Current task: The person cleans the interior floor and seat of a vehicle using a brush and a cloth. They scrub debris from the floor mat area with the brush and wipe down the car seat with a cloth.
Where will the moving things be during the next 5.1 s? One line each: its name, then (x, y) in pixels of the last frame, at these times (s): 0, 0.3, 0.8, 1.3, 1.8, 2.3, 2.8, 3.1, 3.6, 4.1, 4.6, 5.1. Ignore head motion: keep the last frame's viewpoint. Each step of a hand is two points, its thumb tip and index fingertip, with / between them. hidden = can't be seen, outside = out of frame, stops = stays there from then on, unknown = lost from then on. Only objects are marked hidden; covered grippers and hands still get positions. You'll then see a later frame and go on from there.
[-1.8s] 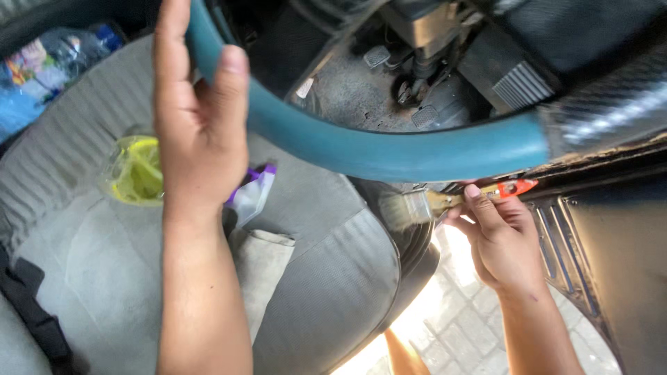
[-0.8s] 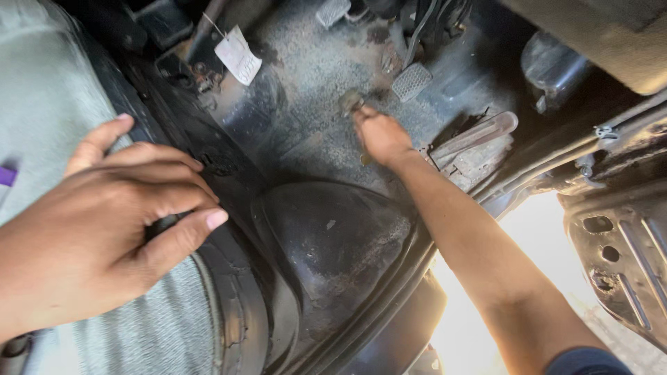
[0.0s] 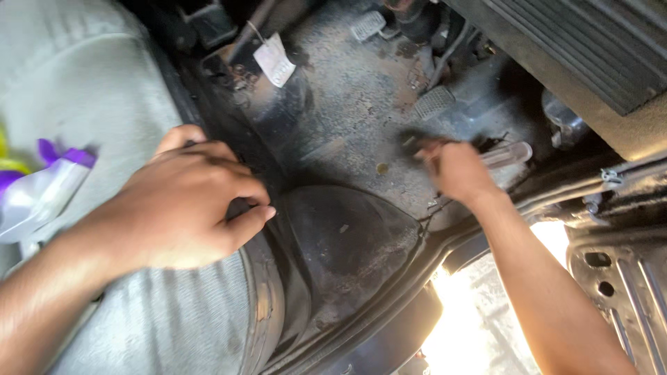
paintbrush with orange-tipped wooden handle: (421, 149) (398, 175) (383, 165) (386, 167) (373, 169) (322, 167) (373, 165) (366, 161) (433, 198) (425, 180) (436, 176) (450, 199)
left hand: (264, 215)/(259, 210) (279, 169)/(278, 135) (254, 122)/(264, 94) (276, 145)/(288, 116) (271, 143)/(287, 114) (265, 136)/(280, 108) (276, 137)/(287, 108) (280, 140)/(293, 110) (283, 141)/(294, 112) (287, 140)/(294, 112) stops
right hand: (428, 160)/(421, 149) (409, 183)/(402, 173) (384, 170)/(379, 158) (386, 169)/(385, 157) (379, 171)/(377, 167) (324, 161)/(321, 163) (373, 162)/(371, 162) (371, 169)/(364, 160) (429, 193)/(430, 190) (426, 180)/(423, 175) (437, 179)/(434, 179) (430, 216)/(437, 219)

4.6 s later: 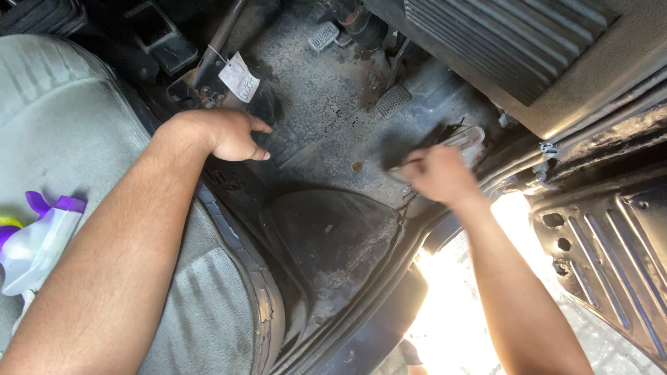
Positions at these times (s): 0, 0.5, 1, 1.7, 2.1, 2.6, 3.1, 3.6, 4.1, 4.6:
paintbrush with orange-tipped wooden handle: (406, 170) (423, 188) (396, 200) (400, 173) (377, 152) (400, 177) (434, 214) (465, 284) (490, 303) (403, 178)
small dark stick of debris: hidden hidden hidden (360, 175) (360, 175) (384, 167) (417, 156) hidden hidden hidden
right hand: (408, 172)/(406, 173) (407, 207)/(414, 208) (408, 212)/(400, 200) (411, 183)/(405, 176) (381, 161)/(379, 156) (362, 169)/(368, 169) (420, 155)/(416, 153) (429, 219)/(432, 209) (482, 227)/(486, 230) (388, 161)/(398, 162)

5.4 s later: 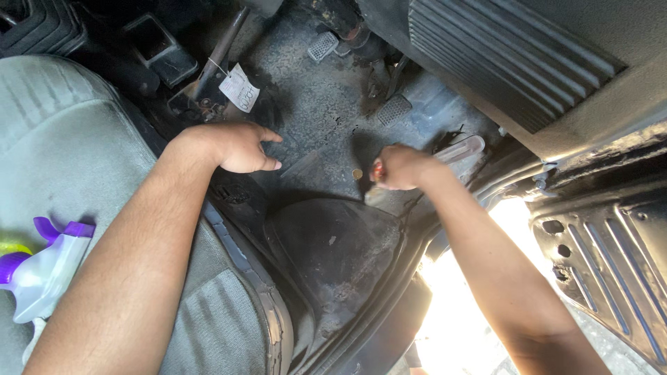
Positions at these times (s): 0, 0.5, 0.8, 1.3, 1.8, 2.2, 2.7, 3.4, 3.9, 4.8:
paintbrush with orange-tipped wooden handle: (376, 183) (349, 164) (372, 151) (394, 181) (383, 177) (419, 196) (422, 195) (438, 229) (458, 204) (465, 198)
right hand: (376, 177)/(389, 184) (353, 163)/(352, 164) (375, 145)/(377, 147) (396, 179)/(396, 183) (383, 176)/(386, 172) (419, 200)/(422, 193) (413, 202)/(416, 193) (432, 236)/(426, 225) (447, 222)/(446, 212) (454, 199)/(456, 199)

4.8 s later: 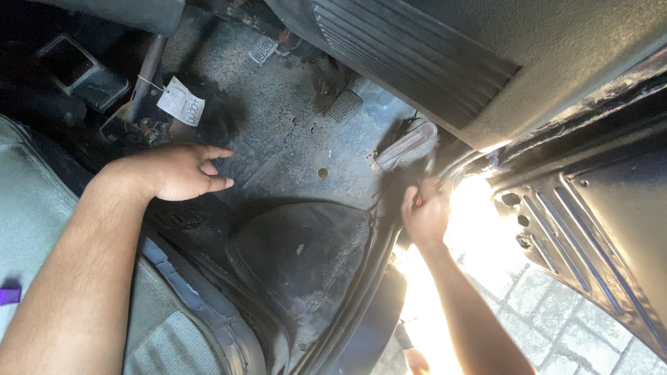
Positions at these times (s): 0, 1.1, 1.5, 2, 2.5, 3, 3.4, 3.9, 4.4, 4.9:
paintbrush with orange-tipped wooden handle: (425, 185) (419, 192) (412, 194) (427, 192) (397, 192) (406, 190) (425, 203) (395, 177) (436, 191) (430, 185)
left hand: (230, 183)/(227, 150) (229, 186)/(227, 153) (229, 189)/(228, 155) (315, 198)/(306, 181) (340, 207)/(348, 197) (384, 214)/(400, 186) (421, 190)/(423, 195) (375, 182)/(370, 191) (420, 143)/(405, 141) (423, 126)/(411, 111)
right hand: (415, 188)/(417, 188) (422, 193)/(417, 192) (411, 189)/(407, 191) (416, 199)/(414, 188) (391, 214)/(379, 205) (403, 214)/(392, 207) (412, 200)/(416, 184) (402, 186)/(396, 186) (430, 207)/(431, 199) (425, 188)/(427, 177)

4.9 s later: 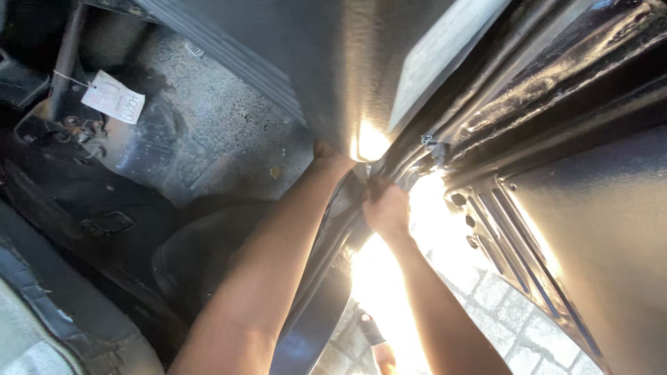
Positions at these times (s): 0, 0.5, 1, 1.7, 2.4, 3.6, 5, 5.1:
paintbrush with orange-tipped wooden handle: (375, 187) (369, 184) (369, 184) (356, 193) (326, 173) (294, 164) (244, 172) (261, 157)
left hand: (369, 126)/(359, 109) (344, 143)/(346, 144) (309, 167)/(330, 153) (258, 202)/(267, 201) (255, 172)/(282, 159) (252, 174)/(267, 155) (196, 178)/(201, 135) (184, 196)/(194, 165)
right hand: (369, 191)/(373, 179) (364, 193)/(366, 194) (369, 196)/(380, 194) (367, 203)/(365, 195) (319, 181)/(338, 196) (284, 172)/(297, 167) (242, 170)/(253, 175) (255, 156)/(269, 158)

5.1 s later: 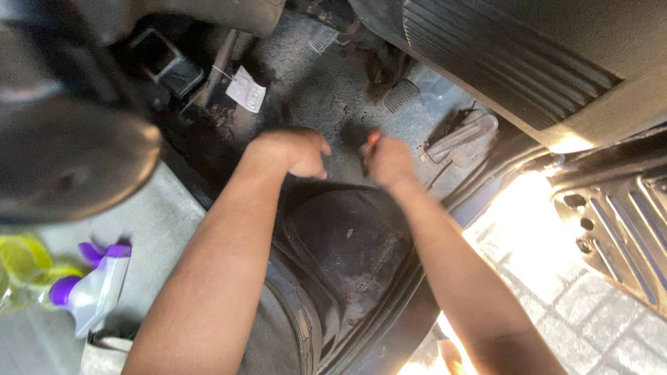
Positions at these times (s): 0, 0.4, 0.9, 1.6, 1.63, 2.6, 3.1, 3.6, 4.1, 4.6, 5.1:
paintbrush with orange-tipped wooden handle: (370, 146) (360, 159) (375, 140) (392, 138) (386, 146) (368, 191) (372, 166) (375, 149) (364, 164) (380, 144) (383, 148)
left hand: (321, 176)/(323, 150) (331, 158)/(336, 127) (330, 153)/(335, 122) (330, 154)/(337, 124) (329, 154)/(336, 124) (324, 154)/(332, 124) (324, 156)/(331, 125) (326, 156)/(332, 126) (323, 155)/(331, 126) (326, 155)/(332, 125) (334, 165)/(345, 138)
right hand: (366, 144)/(376, 147) (366, 150)/(369, 149) (378, 131)/(385, 141) (396, 153)/(399, 147) (391, 160)/(391, 156) (378, 198)/(380, 199) (367, 173)/(376, 185) (381, 147)/(379, 151) (379, 163)/(378, 160) (392, 149)/(381, 152) (392, 146)/(388, 153)

